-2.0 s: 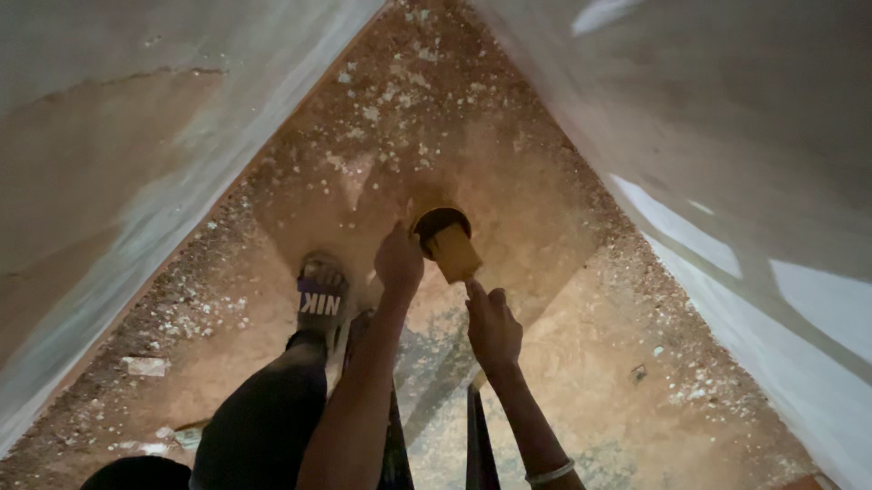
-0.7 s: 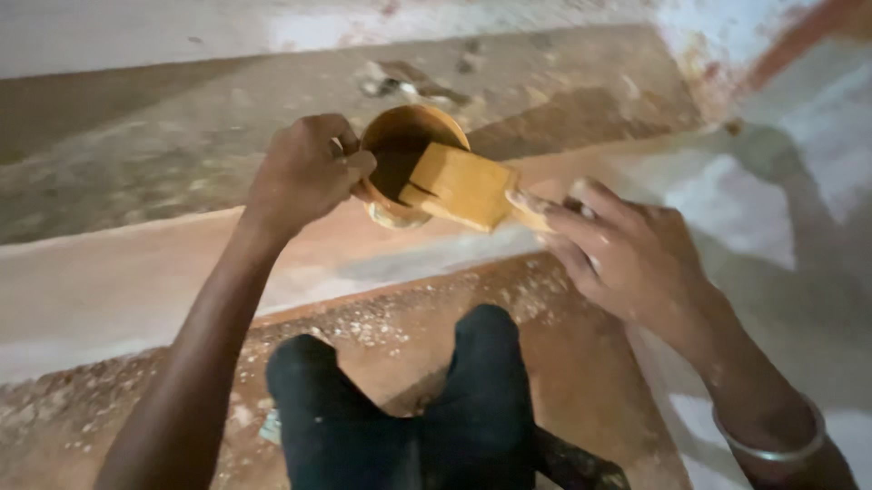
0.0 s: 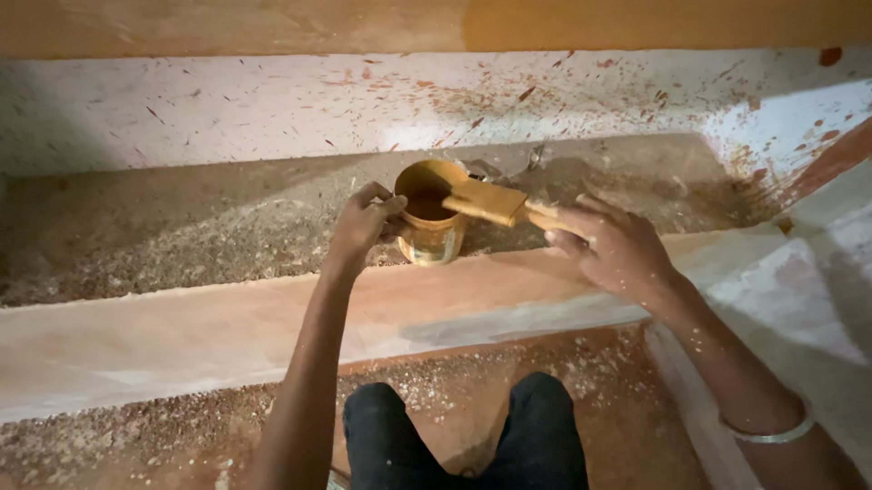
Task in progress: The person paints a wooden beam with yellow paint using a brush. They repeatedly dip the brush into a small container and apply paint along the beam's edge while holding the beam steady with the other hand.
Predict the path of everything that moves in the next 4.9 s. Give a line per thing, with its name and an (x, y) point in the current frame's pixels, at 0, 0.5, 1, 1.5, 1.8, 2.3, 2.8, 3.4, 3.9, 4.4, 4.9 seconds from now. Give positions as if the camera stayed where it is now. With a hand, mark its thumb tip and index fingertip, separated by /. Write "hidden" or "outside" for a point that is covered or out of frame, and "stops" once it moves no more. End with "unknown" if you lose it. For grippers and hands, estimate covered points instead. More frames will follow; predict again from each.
yellow paintbrush: (510, 208) (509, 173) (508, 175) (500, 171) (504, 164) (500, 160) (499, 157) (499, 168) (522, 181) (519, 174) (530, 117)
small yellow paint container: (432, 214) (441, 190) (441, 184) (451, 182) (450, 177) (454, 175) (451, 171) (463, 178) (456, 168) (455, 177) (449, 169)
left hand: (401, 196)/(397, 205) (410, 173)/(408, 191) (408, 179)/(408, 195) (424, 163)/(422, 179) (427, 161)/(425, 176) (429, 156)/(427, 173) (425, 154)/(428, 168) (437, 162)/(437, 176) (429, 154)/(428, 168) (425, 158)/(422, 175) (433, 71)/outside
right hand: (551, 234)/(544, 207) (546, 196)/(531, 178) (546, 205)/(531, 186) (541, 192)/(529, 174) (542, 192)/(528, 174) (537, 186)/(527, 166) (533, 181)/(528, 173) (542, 196)/(536, 175) (550, 215)/(556, 190) (545, 220)/(556, 193) (532, 191)/(521, 169)

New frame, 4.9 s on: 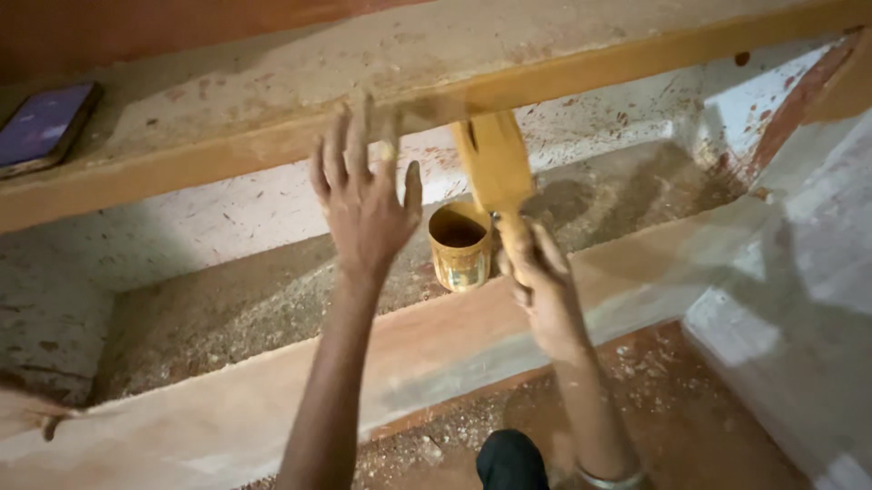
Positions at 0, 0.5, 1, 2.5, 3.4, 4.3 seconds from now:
yellow paintbrush: (503, 188) (468, 191) (471, 183) (477, 152) (475, 135) (452, 156)
left hand: (414, 167)/(390, 117) (378, 129)/(379, 78) (380, 135)/(379, 71) (381, 139)/(372, 77) (373, 137)/(378, 71) (370, 139)/(375, 74)
right hand: (519, 250)/(506, 231) (476, 232)/(471, 214) (482, 232)/(475, 209) (490, 218)/(473, 204) (488, 200)/(468, 192) (466, 213)/(452, 204)

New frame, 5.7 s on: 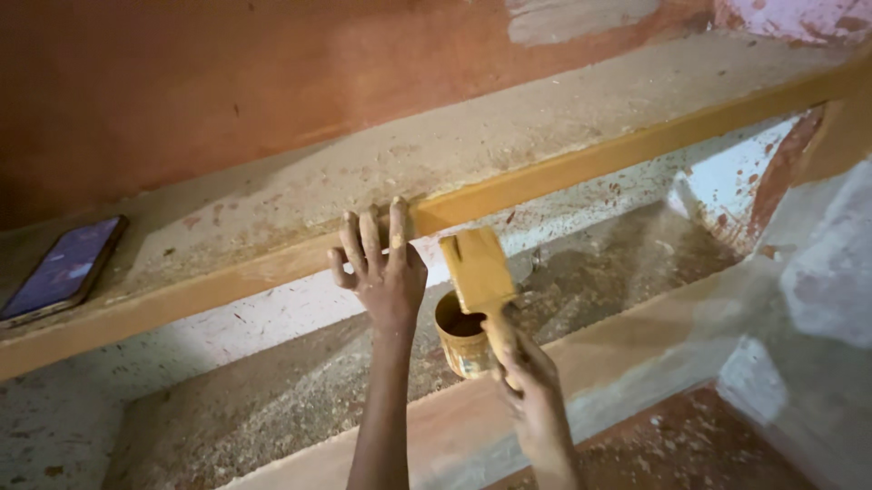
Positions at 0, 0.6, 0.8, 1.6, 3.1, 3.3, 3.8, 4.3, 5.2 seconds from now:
yellow paintbrush: (485, 289) (510, 247) (505, 267) (509, 267) (524, 269) (490, 254) (480, 263) (472, 267) (479, 263)
left hand: (389, 232)/(395, 199) (390, 218)/(395, 191) (387, 217)/(395, 190) (382, 209)/(390, 183) (394, 244)/(396, 196) (389, 252)/(402, 204) (395, 256)/(403, 218) stops
right hand: (509, 346)/(492, 325) (530, 315)/(510, 304) (526, 323)/(510, 312) (536, 316)/(516, 304) (546, 326)/(522, 313) (513, 316)/(494, 301) (501, 332)/(483, 309) (490, 332)/(477, 308) (497, 329)/(485, 298)

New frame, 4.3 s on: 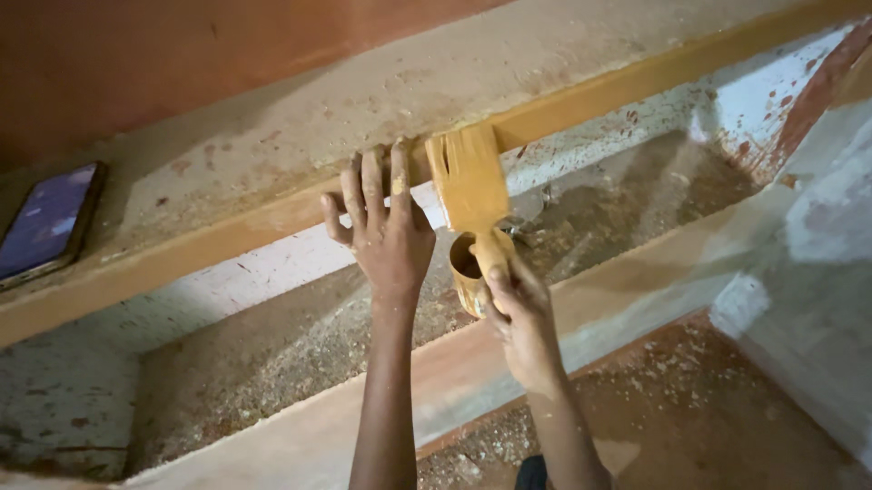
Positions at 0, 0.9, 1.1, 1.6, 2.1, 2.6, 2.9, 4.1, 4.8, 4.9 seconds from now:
yellow paintbrush: (477, 204) (485, 200) (477, 226) (478, 228) (479, 223) (484, 230) (500, 189) (509, 219) (471, 204) (479, 241)
right hand: (497, 274)/(482, 250) (505, 271)/(491, 239) (492, 282)/(479, 257) (492, 284)/(482, 262) (497, 281)/(489, 253) (501, 287)/(486, 265) (520, 259)/(502, 239) (529, 286)/(509, 262) (498, 269)/(481, 244) (499, 287)/(484, 263)

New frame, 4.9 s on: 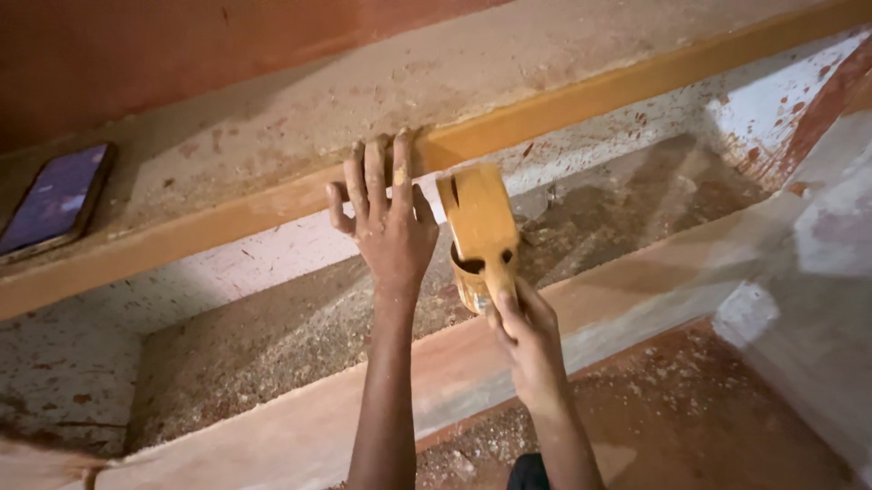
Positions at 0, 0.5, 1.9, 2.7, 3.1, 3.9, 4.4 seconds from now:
yellow paintbrush: (485, 235) (486, 238) (475, 220) (481, 189) (485, 189) (501, 231) (490, 244)
right hand: (503, 282)/(489, 258) (500, 287)/(485, 266) (490, 275)/(477, 252) (499, 263)/(485, 237) (503, 265)/(488, 237) (518, 292)/(500, 274) (507, 301)/(494, 298)

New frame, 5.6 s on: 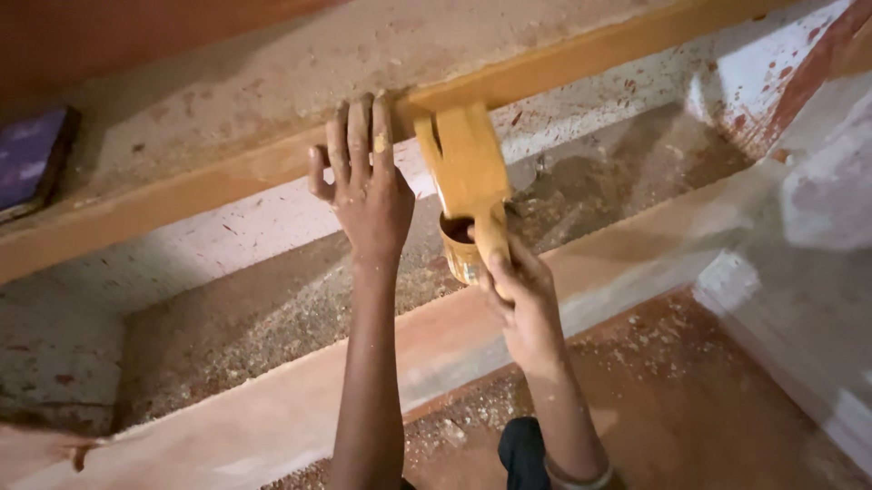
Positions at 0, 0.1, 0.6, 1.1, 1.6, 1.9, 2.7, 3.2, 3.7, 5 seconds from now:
yellow paintbrush: (476, 186) (468, 163) (455, 164) (458, 165) (464, 175) (470, 167) (480, 174) (487, 168) (491, 167) (525, 102)
left hand: (367, 157)/(377, 100) (367, 159)/(377, 101) (364, 158)/(376, 100) (368, 157)/(375, 101) (370, 158)/(376, 99) (371, 157)/(374, 99) (370, 156)/(372, 103) (373, 157)/(374, 104) (377, 149)/(376, 99) (389, 141)/(382, 57)
right hand: (497, 257)/(482, 233) (488, 239)/(476, 210) (477, 240)/(466, 213) (478, 237)/(469, 208) (482, 239)/(467, 221) (492, 243)/(482, 215) (504, 245)/(481, 225) (509, 242)/(486, 222) (512, 234)/(490, 235) (561, 165)/(535, 189)

